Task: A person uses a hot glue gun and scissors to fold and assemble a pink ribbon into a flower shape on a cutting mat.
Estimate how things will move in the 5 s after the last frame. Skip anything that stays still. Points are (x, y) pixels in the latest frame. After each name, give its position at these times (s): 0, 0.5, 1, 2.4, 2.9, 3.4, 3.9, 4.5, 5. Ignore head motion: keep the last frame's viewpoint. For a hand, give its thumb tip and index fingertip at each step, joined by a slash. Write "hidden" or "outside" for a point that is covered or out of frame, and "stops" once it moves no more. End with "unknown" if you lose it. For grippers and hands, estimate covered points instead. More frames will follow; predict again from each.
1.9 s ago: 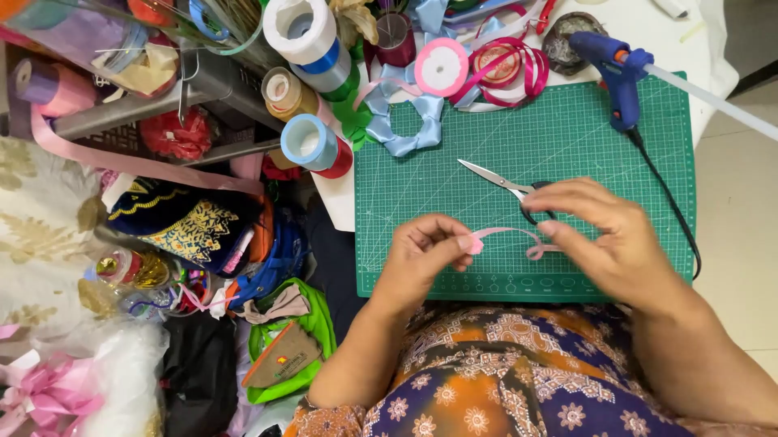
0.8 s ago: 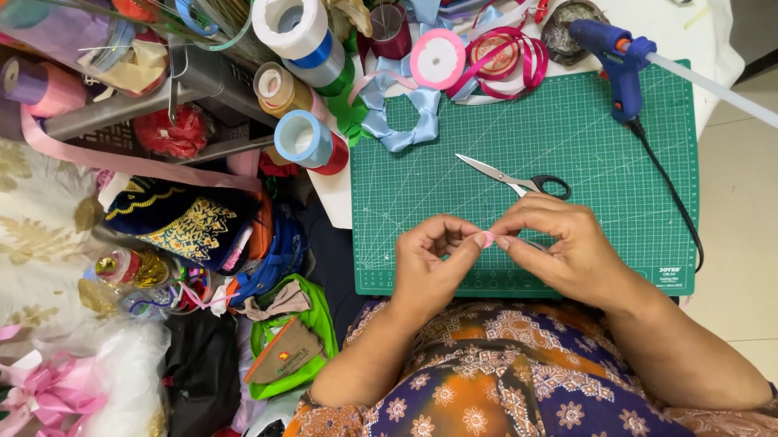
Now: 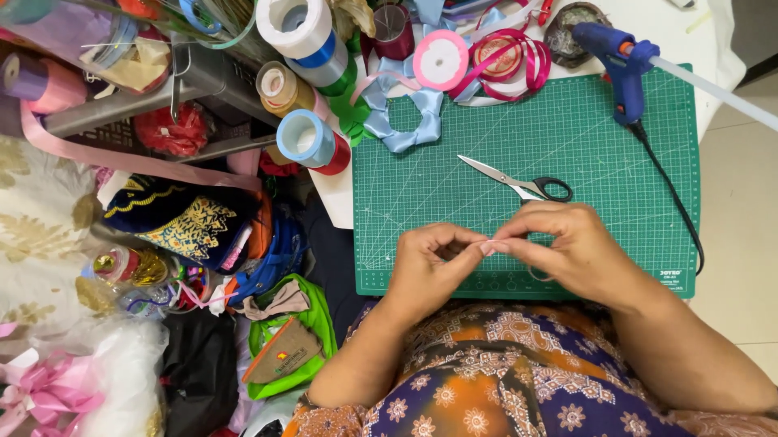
pink ribbon with folded flower end: (489, 245) (460, 227) (483, 235) (491, 236) (490, 236) (489, 228) (493, 231) (500, 237) (503, 239)
left hand: (489, 245)/(490, 240) (453, 225)/(456, 228) (481, 230)/(482, 229) (491, 234)/(488, 225) (487, 232)/(491, 230) (493, 227)/(488, 219) (493, 230)/(487, 217) (500, 232)/(496, 227) (500, 236)/(498, 230)
right hand: (502, 243)/(490, 243) (694, 155)/(715, 137) (494, 225)/(491, 222) (501, 234)/(494, 233) (498, 233)/(497, 228) (500, 226)/(492, 223) (507, 226)/(496, 224) (515, 234)/(507, 234) (518, 235)/(508, 237)

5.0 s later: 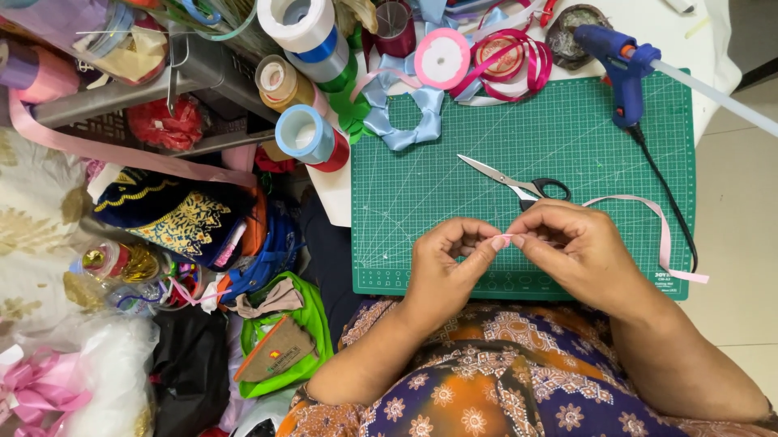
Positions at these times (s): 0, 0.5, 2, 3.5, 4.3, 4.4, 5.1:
pink ribbon with folded flower end: (503, 240) (503, 243) (463, 233) (470, 246) (463, 241) (459, 235) (467, 231)
blue hot glue gun: (622, 66) (622, 66) (649, 260) (590, 274) (620, 257) (668, 201) (624, 60)
left hand: (501, 237)/(499, 231) (505, 243)/(501, 227) (457, 232)/(459, 230) (461, 245)/(466, 241) (456, 241)/(460, 237) (452, 236)/(456, 233) (459, 231)/(461, 228)
right hand: (518, 237)/(508, 239) (515, 241)/(510, 244) (622, 284)/(612, 246) (570, 292)/(578, 280) (602, 280)/(588, 255) (635, 214)/(623, 200) (596, 99)/(635, 67)

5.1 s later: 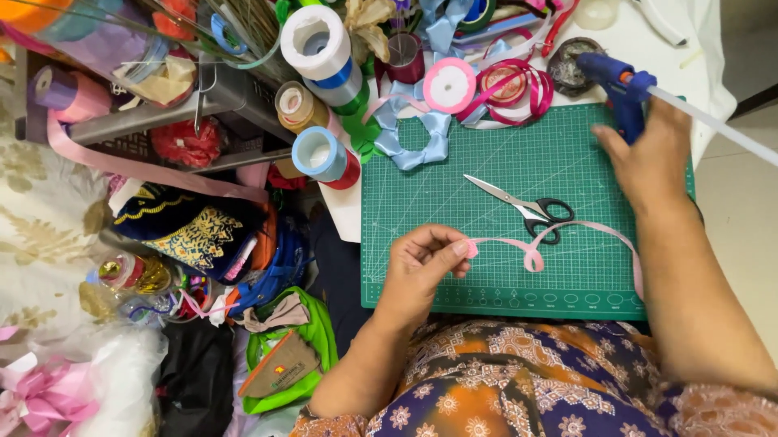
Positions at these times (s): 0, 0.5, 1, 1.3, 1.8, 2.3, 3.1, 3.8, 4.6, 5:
pink ribbon with folded flower end: (472, 248) (494, 255) (499, 256) (502, 257) (501, 269) (467, 254) (491, 261) (492, 247) (498, 259) (497, 260)
left hand: (464, 247)/(466, 244) (491, 252)/(490, 246) (499, 254)/(496, 252) (500, 254)/(498, 252) (501, 269)/(500, 261) (461, 249)/(462, 253) (484, 255)/(486, 252) (487, 242)/(486, 246) (497, 259)/(497, 251) (493, 260)/(494, 258)
right hand: (596, 124)/(632, 95) (513, 266)/(505, 241) (515, 249)/(504, 253) (511, 259)/(509, 257) (508, 264)/(508, 268) (596, 235)/(578, 224) (499, 252)/(494, 247) (494, 254)/(493, 246) (504, 262)/(501, 259) (522, 248)/(513, 238)

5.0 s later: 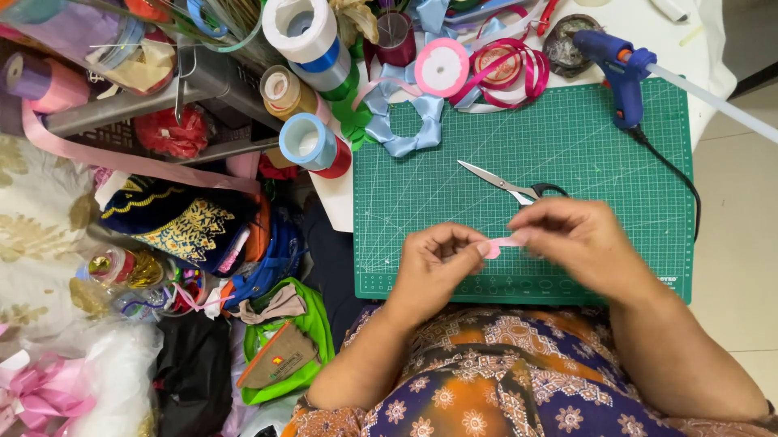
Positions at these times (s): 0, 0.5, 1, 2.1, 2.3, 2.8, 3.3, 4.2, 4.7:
pink ribbon with folded flower end: (494, 248) (468, 238) (456, 231) (464, 245) (467, 245) (470, 246) (469, 246) (459, 234) (481, 246)
blue hot glue gun: (620, 69) (620, 66) (682, 208) (582, 274) (583, 273) (586, 275) (584, 275) (619, 69) (618, 74)
left hand: (489, 248)/(491, 246) (461, 235)/(464, 236) (453, 227)/(455, 231) (458, 243)/(464, 242) (458, 242)/(464, 241) (461, 245)/(467, 242) (462, 246)/(469, 241) (452, 232)/(455, 229) (473, 246)/(476, 243)
right hand: (519, 236)/(509, 226) (594, 85)/(614, 78) (669, 226)/(651, 195) (576, 299)/(583, 262) (578, 298)/(585, 262) (577, 301)/(586, 261) (575, 299)/(576, 266) (601, 82)/(616, 84) (505, 241)/(489, 217)

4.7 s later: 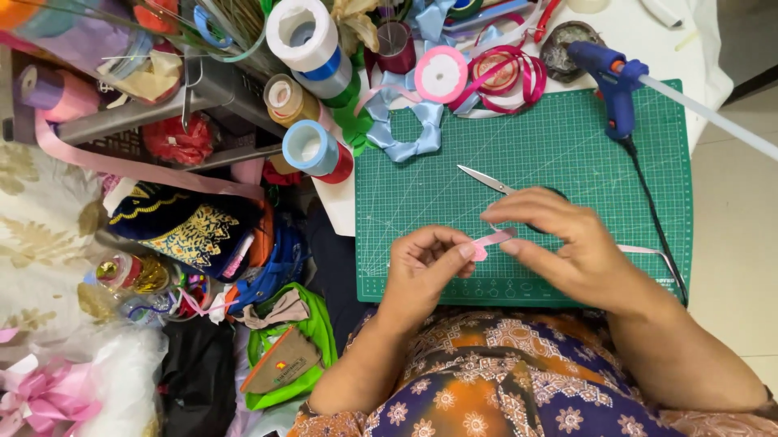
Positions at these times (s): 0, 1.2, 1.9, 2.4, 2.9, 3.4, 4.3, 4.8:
pink ribbon with folded flower end: (479, 249) (486, 248) (477, 253) (479, 244) (481, 241) (488, 247) (453, 233) (445, 229)
blue hot glue gun: (611, 80) (611, 80) (611, 80) (611, 80) (611, 80) (611, 80) (611, 80) (681, 90)
left hand: (471, 249)/(474, 246) (487, 252)/(483, 237) (471, 247)/(471, 245) (473, 239)/(473, 239) (479, 240)/(472, 224) (484, 246)/(484, 242) (447, 229)/(450, 231) (441, 227)/(442, 228)
right hand: (502, 244)/(485, 221) (496, 245)/(496, 249) (487, 247)/(486, 241) (489, 242)/(482, 243) (491, 244)/(488, 241) (496, 251)/(493, 250) (612, 122)/(650, 97) (662, 108)/(667, 101)

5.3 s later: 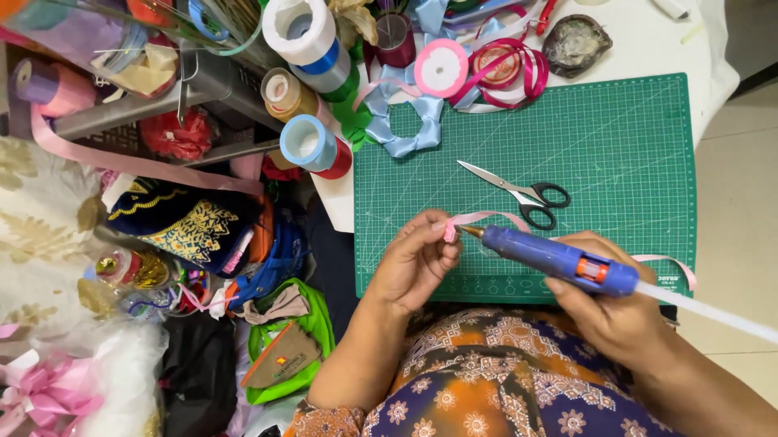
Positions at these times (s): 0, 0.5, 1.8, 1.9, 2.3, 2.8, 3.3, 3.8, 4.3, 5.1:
pink ribbon with folded flower end: (450, 231) (454, 232) (454, 234) (452, 232) (442, 225) (449, 225) (473, 238) (479, 240) (485, 238) (492, 247)
blue hot glue gun: (563, 261) (558, 256) (557, 257) (557, 257) (652, 94) (615, 63) stops
left hand: (446, 225)/(446, 227) (447, 230)/(449, 229) (447, 232)/(450, 229) (445, 231)/(447, 228) (436, 220)/(438, 223) (444, 221)/(445, 223) (469, 235)/(468, 235) (476, 235)/(474, 234) (481, 235)/(479, 234) (489, 248)/(490, 243)
right hand: (549, 281)/(548, 253) (548, 278)/(552, 257) (546, 278)/(553, 266) (547, 278)/(554, 265) (632, 108)/(637, 104) (594, 91)/(617, 78) (498, 238)/(486, 210) (494, 234)/(482, 236) (491, 239)/(487, 240) (500, 244)/(493, 250)

